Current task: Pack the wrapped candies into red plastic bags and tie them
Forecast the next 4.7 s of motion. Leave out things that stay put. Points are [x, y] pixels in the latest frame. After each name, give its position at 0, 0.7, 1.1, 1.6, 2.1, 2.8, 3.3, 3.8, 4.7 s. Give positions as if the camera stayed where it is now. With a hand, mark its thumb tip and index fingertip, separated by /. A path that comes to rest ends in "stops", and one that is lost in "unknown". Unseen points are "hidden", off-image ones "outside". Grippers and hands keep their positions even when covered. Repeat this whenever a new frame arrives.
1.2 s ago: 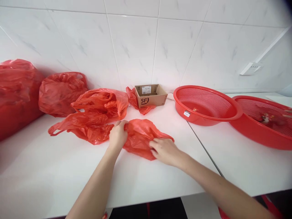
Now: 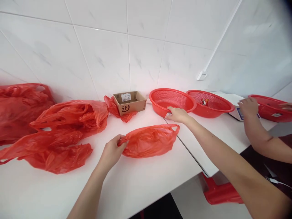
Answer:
red plastic bag: [150, 142] [150, 192] [149, 177] [153, 169] [152, 157] [149, 159] [150, 157] [149, 156] [153, 160]
red plastic colander basket: [172, 102] [175, 118] stops
red candy packet with black lettering: hidden [179, 132] [179, 132] [179, 132] [179, 132] [145, 145] [141, 158] stops
red flower-patterned candy packet: hidden [158, 122] [158, 122] [158, 122] [158, 122] [158, 122] [158, 122] [155, 122] [137, 138]
left hand: [126, 140]/[126, 140] [133, 157]/[130, 164] [126, 136]/[128, 141] [130, 138]/[133, 141] [127, 137]/[132, 140] [126, 136]/[125, 142] [124, 135]/[127, 138] [124, 134]/[127, 138] [131, 147]/[132, 132]
right hand: [165, 114]/[166, 109] [168, 131]/[163, 119] [168, 130]/[166, 125] [152, 161]/[156, 159] [168, 123]/[165, 118] [145, 150]/[141, 147] unknown

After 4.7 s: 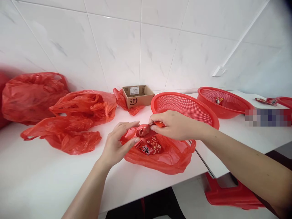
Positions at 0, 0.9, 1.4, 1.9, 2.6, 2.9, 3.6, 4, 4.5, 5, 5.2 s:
red plastic bag: [159, 153] [153, 156] [154, 159] [150, 152] [155, 152] [154, 152] [153, 155] [156, 154] [153, 156] [144, 161] [138, 173]
red flower-patterned candy packet: [144, 130] [146, 139] [139, 140] [146, 140] [146, 140] [146, 140] [146, 140] [146, 140] [146, 140] hidden hidden
small red and gold candy: hidden hidden hidden [167, 130] hidden hidden [153, 153] [153, 153] [153, 153] hidden hidden
left hand: [138, 139]/[139, 124] [134, 139]/[125, 129] [132, 138]/[130, 144] [133, 136]/[130, 143] [135, 138]/[134, 139] [134, 139]/[133, 141] [133, 140]/[127, 145] [135, 144]/[130, 144] [126, 153]/[118, 155] [76, 81]/[75, 85] [58, 65]/[52, 78]
right hand: [155, 126]/[158, 132] [155, 138]/[148, 132] [139, 145]/[130, 136] [177, 148]/[171, 139] [163, 124]/[160, 120] unknown

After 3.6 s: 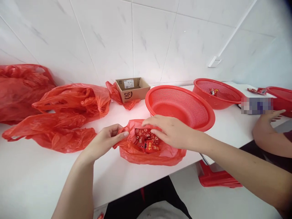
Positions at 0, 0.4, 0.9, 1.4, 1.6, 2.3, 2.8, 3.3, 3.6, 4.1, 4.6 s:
red plastic bag: [151, 148] [153, 146] [151, 148] [140, 155] [133, 168] [119, 168] [122, 183] [131, 147] [134, 167] [139, 127] [148, 166]
left hand: [129, 134]/[123, 139] [131, 137]/[127, 138] [122, 147]/[115, 150] [49, 64]/[47, 69] [15, 39]/[7, 55] [119, 95]/[116, 68] [131, 99]/[129, 115] [115, 129]/[126, 130] [128, 118]/[137, 110] [114, 135]/[122, 155] [141, 127]/[130, 145]

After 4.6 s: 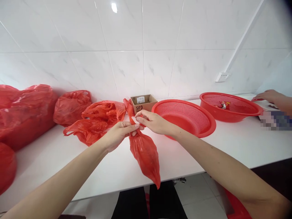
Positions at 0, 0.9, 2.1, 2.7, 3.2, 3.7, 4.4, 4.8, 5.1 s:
red plastic bag: [145, 152] [138, 157] hidden hidden hidden hidden hidden hidden hidden
red plastic bag: hidden hidden [98, 136] [98, 136] [98, 136] [122, 125] [144, 152] [144, 165] [143, 170]
red plastic bag: hidden hidden [82, 128] [82, 128] [82, 128] [121, 115] [87, 148] stops
left hand: [141, 125]/[134, 136] [134, 125]/[135, 119] unknown
right hand: [137, 119]/[136, 122] [139, 131]/[139, 125] [148, 142]/[149, 147] [150, 148]/[151, 153] [150, 148]/[151, 153] [150, 146]/[148, 147] [163, 134]/[164, 136] [158, 139]/[160, 134] [155, 140]/[156, 137]

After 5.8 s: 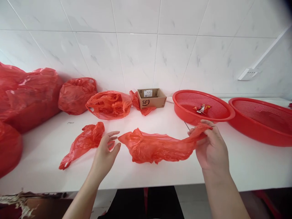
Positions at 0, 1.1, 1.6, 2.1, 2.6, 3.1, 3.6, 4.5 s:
red plastic bag: [157, 148] [168, 147] [159, 135] [165, 138] [161, 135] [153, 141] [145, 141] [148, 146]
left hand: [119, 141]/[118, 134] [147, 144]/[136, 150] [121, 142]/[122, 148] [143, 148]/[140, 135] [138, 139]/[138, 140] [135, 137]/[135, 139] [126, 135]/[125, 135] [118, 148]/[123, 126]
right hand: [202, 127]/[204, 121] [158, 152]/[150, 155] [169, 137]/[173, 130] unknown

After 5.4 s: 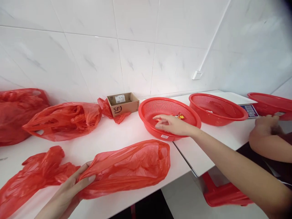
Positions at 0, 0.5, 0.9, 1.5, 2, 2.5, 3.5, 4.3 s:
red plastic bag: [128, 168] [128, 170] [129, 173] [129, 171] [128, 174] [125, 179] [129, 179] [128, 181]
bunch of red, white and gold candies: [180, 117] [175, 125] [169, 127] [159, 129] [156, 130] [137, 160] [136, 170] [136, 170]
small red and gold candy: hidden [158, 124] [158, 124] [158, 124] [158, 124] [158, 124] [158, 124] [167, 120]
right hand: [158, 124]/[156, 117] [177, 135]/[172, 125] unknown

